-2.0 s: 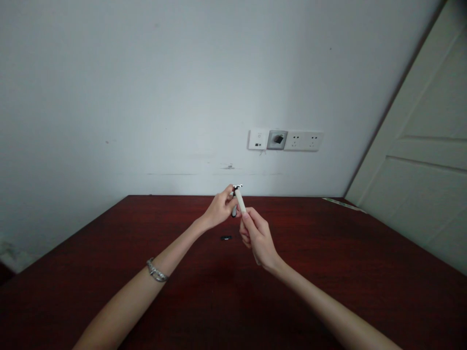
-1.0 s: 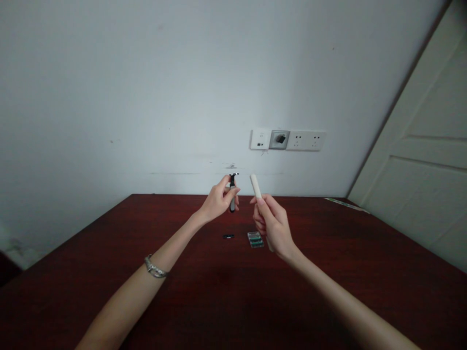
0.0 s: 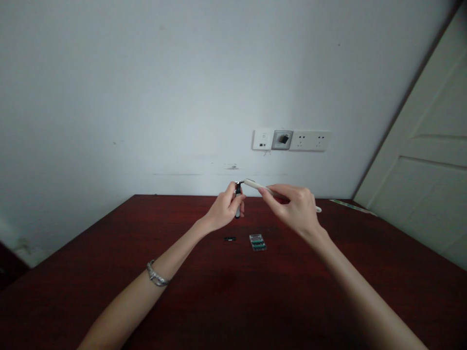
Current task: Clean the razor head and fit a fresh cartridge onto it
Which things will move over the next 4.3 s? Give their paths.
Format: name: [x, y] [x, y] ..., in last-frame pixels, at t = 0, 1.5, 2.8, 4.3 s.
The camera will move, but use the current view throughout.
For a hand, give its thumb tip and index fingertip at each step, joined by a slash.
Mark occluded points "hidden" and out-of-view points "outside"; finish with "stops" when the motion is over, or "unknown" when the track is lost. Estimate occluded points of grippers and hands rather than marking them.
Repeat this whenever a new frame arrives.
white toothbrush: [281, 195] [285, 193] [272, 201] [275, 203]
left hand: [245, 195]/[242, 198] [240, 194]/[238, 197] [240, 202]/[240, 204] [243, 205]/[241, 207]
right hand: [262, 190]/[263, 194] [269, 187]/[268, 191] [266, 203]/[245, 193] [265, 203]/[246, 194]

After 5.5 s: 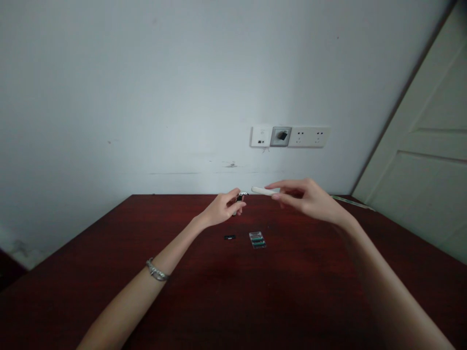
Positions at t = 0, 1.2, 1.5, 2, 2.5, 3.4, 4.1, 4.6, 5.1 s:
white toothbrush: [286, 195] [283, 195] [273, 202] [284, 192] [271, 209] [251, 232] [251, 220] stops
left hand: [245, 203]/[242, 205] [246, 200]/[242, 201] [247, 202]/[246, 201] [246, 204]/[242, 205] [245, 197]/[244, 197] [240, 194]/[238, 195] [241, 195]/[238, 195] [243, 197]/[241, 198] [245, 197]/[242, 198]
right hand: [274, 197]/[264, 191] [270, 193]/[265, 195] [257, 199]/[252, 202] [273, 187]/[263, 168] [258, 189]/[251, 176] [246, 216]/[239, 198] [245, 202]/[242, 183] [245, 202]/[243, 183] [246, 201]/[237, 188]

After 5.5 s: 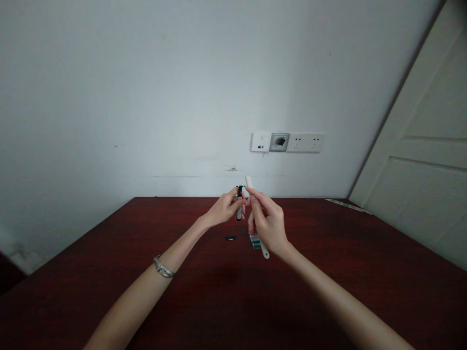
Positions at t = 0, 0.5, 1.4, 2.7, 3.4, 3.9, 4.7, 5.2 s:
white toothbrush: [257, 217] [256, 217] [254, 221] [284, 197] [277, 204] [280, 202] [283, 200] [277, 201]
right hand: [252, 202]/[244, 191] [253, 205]/[244, 193] [250, 206]/[241, 194] [271, 187]/[270, 191] [260, 199]/[260, 205] [263, 196]/[262, 201] [267, 196]/[265, 200] [259, 197]/[258, 200]

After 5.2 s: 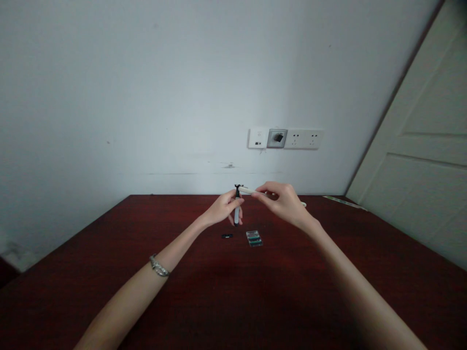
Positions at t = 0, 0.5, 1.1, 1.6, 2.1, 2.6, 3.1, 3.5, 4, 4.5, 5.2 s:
black and silver razor handle: [237, 205] [236, 203] [236, 202] [237, 204] [228, 193] [235, 202] [236, 205] [231, 199] [238, 203] [239, 204] [231, 201]
white toothbrush: [272, 198] [272, 196] [262, 211] [265, 214] [257, 221] [257, 217] [255, 217] [261, 215] [280, 200] [282, 199] [268, 202]
left hand: [245, 201]/[243, 201] [243, 200]/[241, 201] [243, 200]/[240, 202] [245, 201]/[242, 204] [234, 189]/[231, 191] [244, 200]/[241, 200] [245, 201]/[242, 202] [239, 196]/[237, 196] [243, 208]/[241, 209] [242, 209]/[241, 210] [239, 202]/[237, 200]
right hand: [254, 194]/[253, 197] [259, 192]/[260, 196] [248, 192]/[251, 198] [246, 192]/[252, 200] [238, 201]/[244, 207] [243, 193]/[246, 202] [241, 194]/[243, 203] [244, 193]/[245, 201] [259, 191]/[272, 207] [260, 198]/[265, 206] [259, 198]/[253, 196]

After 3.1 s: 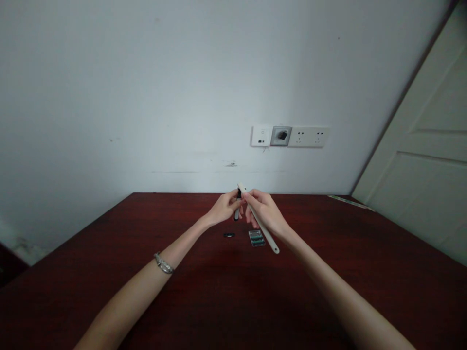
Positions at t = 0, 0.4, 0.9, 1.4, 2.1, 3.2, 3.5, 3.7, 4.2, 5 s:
black and silver razor handle: [238, 204] [234, 198] [241, 203] [241, 203] [234, 200] [230, 198] [229, 196] [228, 196] [229, 197] [232, 199]
white toothbrush: [258, 218] [264, 216] [284, 200] [287, 199] [272, 202] [258, 206] [257, 213] [252, 228] [247, 260] [249, 267]
left hand: [248, 200]/[245, 201] [242, 195]/[239, 195] [245, 208]/[244, 208] [245, 208]/[243, 210] [241, 201]/[240, 200] [238, 197]/[235, 196] [237, 195]/[233, 194] [237, 194]/[233, 194] [237, 196]/[234, 195] [240, 198]/[237, 197]
right hand: [244, 193]/[245, 202] [247, 192]/[247, 200] [262, 190]/[275, 207] [263, 197]/[269, 205] [262, 197]/[256, 196] [251, 199]/[254, 198] [250, 205]/[253, 204] [245, 217]/[249, 216] [238, 247]/[244, 244] [241, 255]/[246, 244]

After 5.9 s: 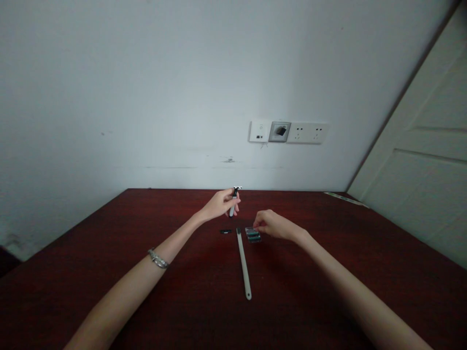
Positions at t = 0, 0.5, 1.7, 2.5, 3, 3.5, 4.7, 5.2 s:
black and silver razor handle: [233, 201] [235, 201] [235, 201] [235, 202] [234, 202] [234, 201] [230, 196] [227, 193]
razor cartridge with green strip: [253, 235] [253, 235] [254, 235] [254, 234] [253, 234] [253, 232] [249, 214] [247, 211]
left hand: [241, 200]/[239, 200] [242, 199]/[239, 199] [242, 200]/[239, 200] [242, 200]/[239, 200] [242, 200]/[239, 200] [241, 199]/[239, 199] [238, 193]/[235, 194] [235, 190]/[232, 191]
right hand: [258, 228]/[255, 230] [257, 232]/[253, 234] [256, 233]/[253, 234] [254, 233]/[254, 234] [255, 232]/[254, 235] [255, 230]/[253, 233] [254, 213]/[247, 207] [252, 211]/[249, 209]

